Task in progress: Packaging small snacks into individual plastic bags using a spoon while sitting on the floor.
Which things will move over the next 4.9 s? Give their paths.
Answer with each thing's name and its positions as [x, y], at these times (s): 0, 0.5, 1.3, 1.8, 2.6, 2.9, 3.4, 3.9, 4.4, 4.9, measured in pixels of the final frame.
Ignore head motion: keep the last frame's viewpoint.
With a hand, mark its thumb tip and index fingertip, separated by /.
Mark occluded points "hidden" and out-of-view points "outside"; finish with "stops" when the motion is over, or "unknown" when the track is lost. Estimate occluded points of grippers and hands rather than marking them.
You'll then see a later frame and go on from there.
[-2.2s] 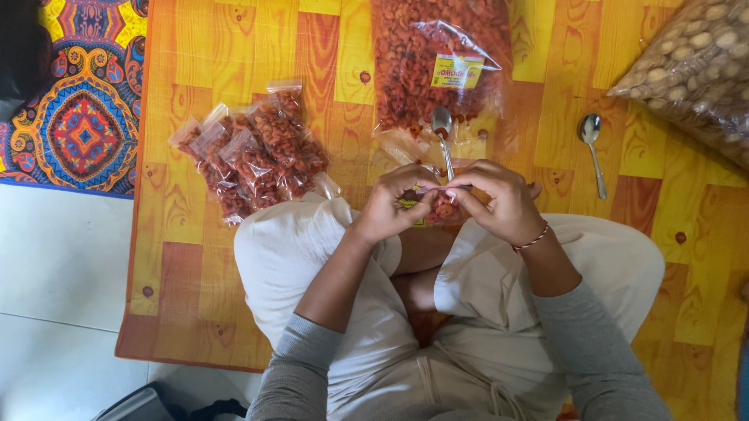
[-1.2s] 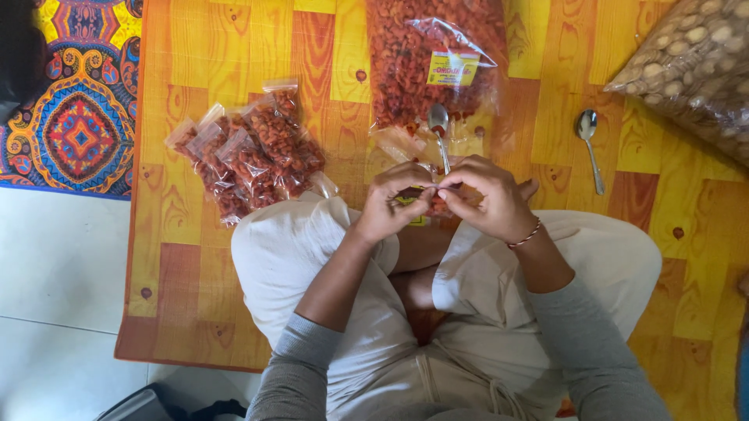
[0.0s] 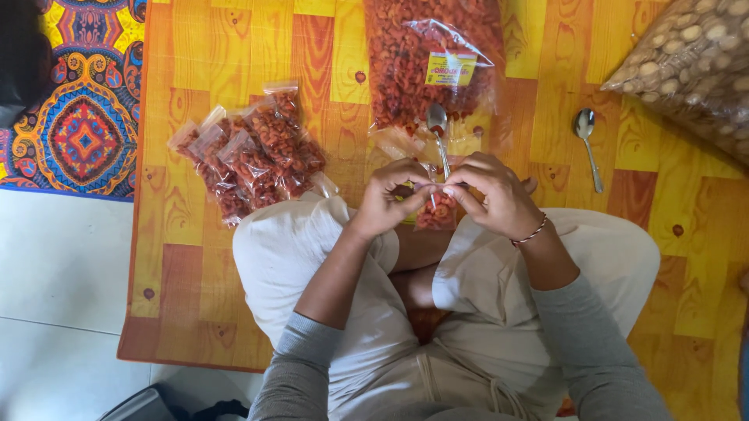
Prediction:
small zip bag filled with red snacks: [435, 208] [437, 202] [434, 185] [369, 133] [251, 136] [241, 149] [232, 151] stops
small clear zip bag: hidden hidden hidden hidden hidden hidden hidden hidden [417, 180] [427, 144]
left hand: [435, 188]/[436, 182] [431, 181]/[432, 182] [417, 169]/[413, 148] [358, 151]/[337, 136] [234, 128]/[224, 133] [237, 136]/[207, 133] [397, 158]/[379, 138] [400, 186]/[389, 167] [404, 190]/[396, 166] [420, 150]/[418, 144]
right hand: [446, 186]/[449, 189] [448, 181]/[450, 183] [435, 183]/[436, 166] [359, 139]/[364, 117] [247, 124]/[250, 112] [330, 142]/[326, 136] [420, 181]/[435, 176] [433, 179]/[423, 169] [423, 181]/[424, 179] [449, 160]/[440, 147]

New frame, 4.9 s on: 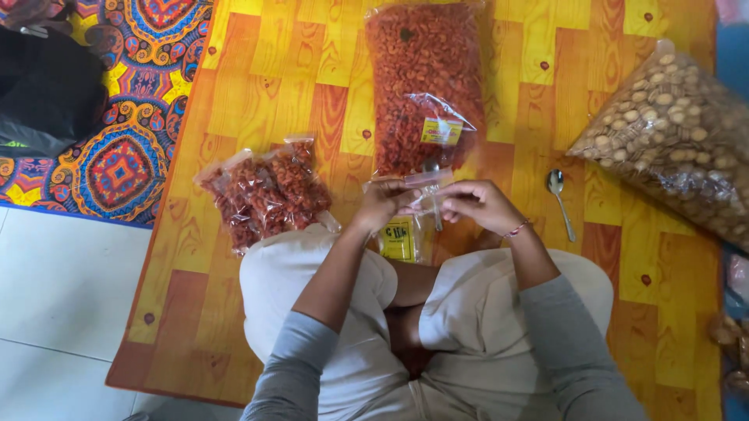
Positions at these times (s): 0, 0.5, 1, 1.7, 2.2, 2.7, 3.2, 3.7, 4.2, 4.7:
small clear zip bag: [426, 191] [433, 214] [426, 212] [426, 214] [431, 211] [421, 206] [384, 190] [389, 191] stops
metal spoon: [435, 196] [435, 196] [435, 196] [435, 196] [435, 196] [435, 196] [434, 188] [479, 181] [456, 172] [461, 185]
left hand: [419, 195]/[418, 191] [426, 213]/[426, 207] [432, 204]/[433, 207] [427, 216]/[423, 215] [431, 236]/[419, 175] [426, 220]/[418, 195] [401, 197]/[381, 172] [406, 198]/[385, 177] [405, 197]/[385, 176] [403, 204]/[386, 182]
right hand: [445, 204]/[437, 194] [440, 209]/[438, 203] [427, 220]/[431, 213] [432, 215]/[434, 209] [436, 210]/[429, 211] [445, 195]/[444, 191] [434, 220]/[445, 218] [498, 184]/[499, 177] [473, 180]/[475, 174] [485, 193]/[486, 192]

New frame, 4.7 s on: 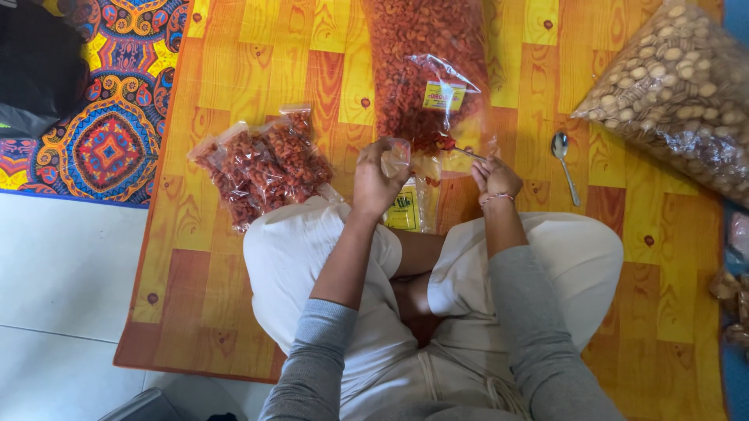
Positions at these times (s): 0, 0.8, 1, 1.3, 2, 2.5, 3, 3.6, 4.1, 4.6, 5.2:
small clear zip bag: [396, 157] [415, 164] [417, 165] [415, 163] [391, 150] [387, 147] [402, 153] [419, 162] [419, 163] [414, 161] [385, 145]
metal spoon: [465, 151] [460, 165] [449, 167] [437, 166] [486, 156] [436, 160] [456, 163] [468, 170] [437, 173] [453, 167] [438, 166]
left hand: [409, 169]/[391, 146] [422, 180]/[415, 148] [426, 181]/[417, 147] [427, 173]/[414, 141] [408, 158]/[387, 137] [404, 155]/[381, 135] [414, 164]/[399, 142] [421, 175]/[414, 152] [436, 178]/[424, 141] [430, 172]/[422, 143] [402, 154]/[380, 127]
right hand: [490, 158]/[489, 157] [489, 164]/[488, 157] [468, 170]/[466, 163] [448, 180]/[442, 172] [491, 160]/[496, 155] [452, 173]/[454, 168] [483, 172]/[485, 173] [503, 171]/[500, 168] [442, 188]/[434, 180] [473, 178]/[466, 171] [482, 145]/[476, 140]

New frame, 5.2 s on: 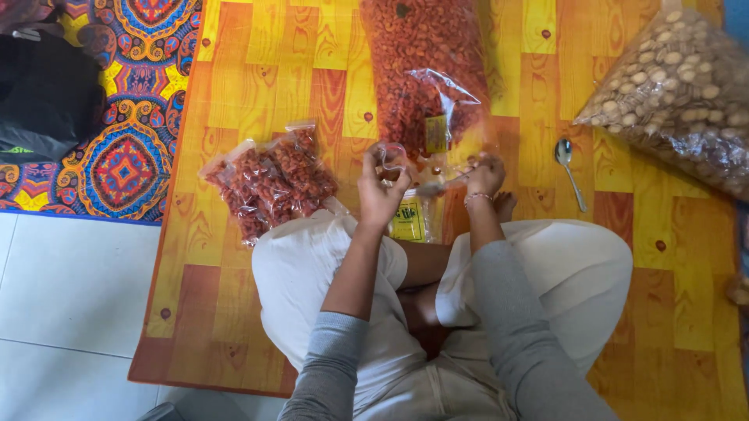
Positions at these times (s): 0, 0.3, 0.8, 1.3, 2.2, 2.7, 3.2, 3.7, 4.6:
small clear zip bag: [391, 164] [390, 162] [394, 159] [395, 163] [402, 165] [404, 169] [400, 166] [410, 168] [423, 172]
metal spoon: [446, 181] [446, 181] hidden hidden [453, 152] [453, 162] [446, 164] [471, 163] [437, 176]
yellow paper label: [437, 133] [434, 134] [462, 166] [550, 173] stops
left hand: [408, 171]/[385, 147] [408, 172]/[388, 146] [410, 168]/[390, 147] [406, 176]/[391, 152] [416, 179]/[402, 152] [413, 181]/[402, 153] [410, 179]/[398, 152] [417, 184]/[406, 154] [441, 186]/[426, 151]
right hand: [488, 158]/[482, 153] [446, 147]/[451, 147] [475, 176]/[482, 168] [560, 154]/[565, 156] [472, 157]/[470, 154] [488, 171]/[476, 163] [472, 171]/[465, 164] [511, 170]/[502, 167] [449, 181]/[441, 179]

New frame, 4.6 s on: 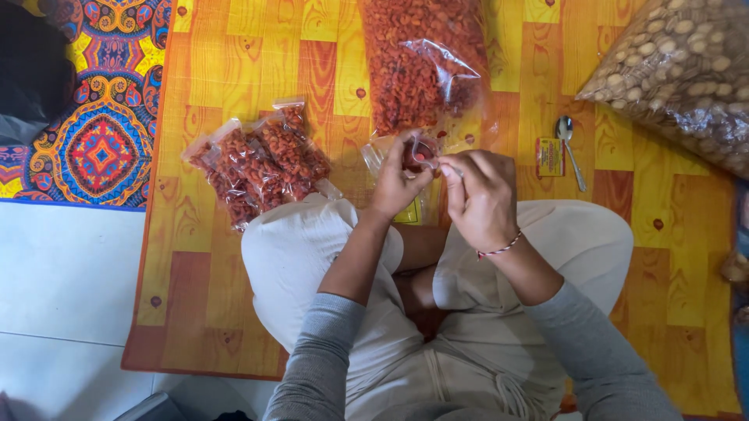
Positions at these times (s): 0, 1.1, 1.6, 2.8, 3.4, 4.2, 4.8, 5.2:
small clear zip bag: [418, 153] [379, 137] [381, 140] [421, 154] [418, 152] [392, 141] [383, 137] [380, 137]
metal spoon: [435, 163] [439, 147] [436, 151] [466, 156] [448, 160] [480, 138] [440, 169] [434, 159]
left hand: [437, 169]/[422, 131] [399, 145]/[369, 116] [398, 145]/[369, 115] [427, 173]/[415, 133] [436, 167]/[416, 126] [411, 150]/[387, 121] [401, 143]/[371, 117] [398, 144]/[370, 116]
right hand: [446, 164]/[438, 162] [459, 152]/[454, 148] [457, 158]/[452, 154] [510, 150]/[501, 149] [457, 161]/[451, 160] [508, 139]/[501, 138] [458, 178]/[450, 181] [453, 168]/[448, 168]

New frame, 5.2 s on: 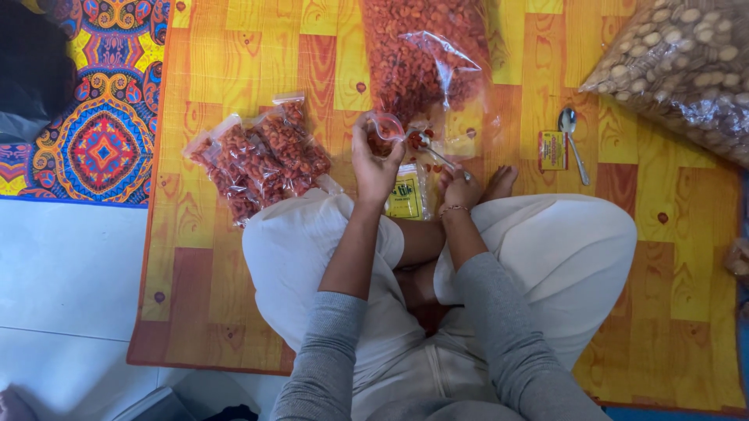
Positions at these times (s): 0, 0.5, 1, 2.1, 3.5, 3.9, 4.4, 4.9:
small clear zip bag: [384, 133] [384, 134] [384, 135] [423, 153] [377, 136] [393, 143] [412, 148] [407, 148]
metal spoon: [439, 156] [463, 144] [439, 151] [462, 154] [440, 140] [471, 142] [451, 146] [454, 142]
left hand: [403, 140]/[374, 112] [405, 141]/[376, 114] [403, 143]/[374, 113] [440, 171]/[428, 134] [396, 137]/[360, 116] [416, 148]/[388, 120] [432, 159]/[412, 138] [431, 159]/[406, 135]
right hand: [458, 164]/[453, 164] [485, 153]/[496, 157] [459, 155]/[455, 153] [491, 149]/[487, 145] [465, 147]/[460, 143] [505, 144]/[499, 141] [474, 153]/[465, 150] [476, 153]/[476, 152]

